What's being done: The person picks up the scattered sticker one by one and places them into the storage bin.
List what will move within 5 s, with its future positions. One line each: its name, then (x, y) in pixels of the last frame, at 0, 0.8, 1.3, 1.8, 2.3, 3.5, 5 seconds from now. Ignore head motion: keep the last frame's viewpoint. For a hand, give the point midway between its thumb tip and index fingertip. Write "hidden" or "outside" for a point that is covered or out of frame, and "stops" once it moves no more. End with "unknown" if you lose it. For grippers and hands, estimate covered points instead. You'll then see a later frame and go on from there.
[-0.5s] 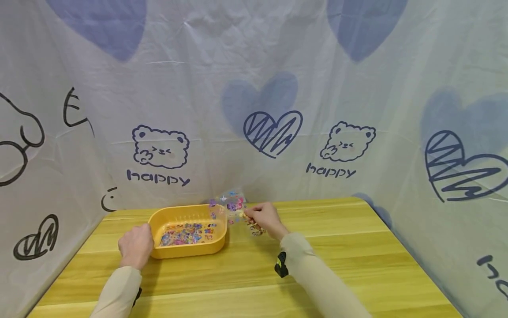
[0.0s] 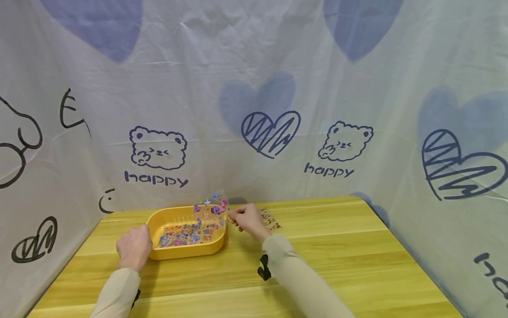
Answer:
clear sticker sheet with pink, purple and blue stickers: (211, 208) (195, 223) (196, 230) (195, 234) stops
right hand: (229, 212) (213, 222) (210, 222) (217, 226) (223, 222) (269, 225) (271, 226)

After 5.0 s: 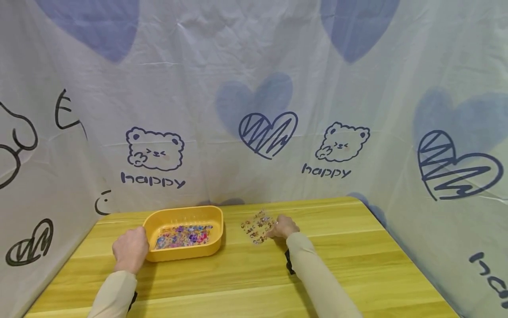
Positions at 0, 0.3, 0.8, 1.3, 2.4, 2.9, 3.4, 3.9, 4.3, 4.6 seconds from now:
clear sticker sheet with small brown stickers: (259, 227) (258, 229) (256, 227) (250, 216) (217, 213) (201, 218) (189, 227) (188, 230) (185, 235) (187, 235)
right hand: (269, 227) (273, 225) (267, 222) (264, 213) (233, 214) (213, 219) (201, 223) (201, 226) (205, 227) (209, 228)

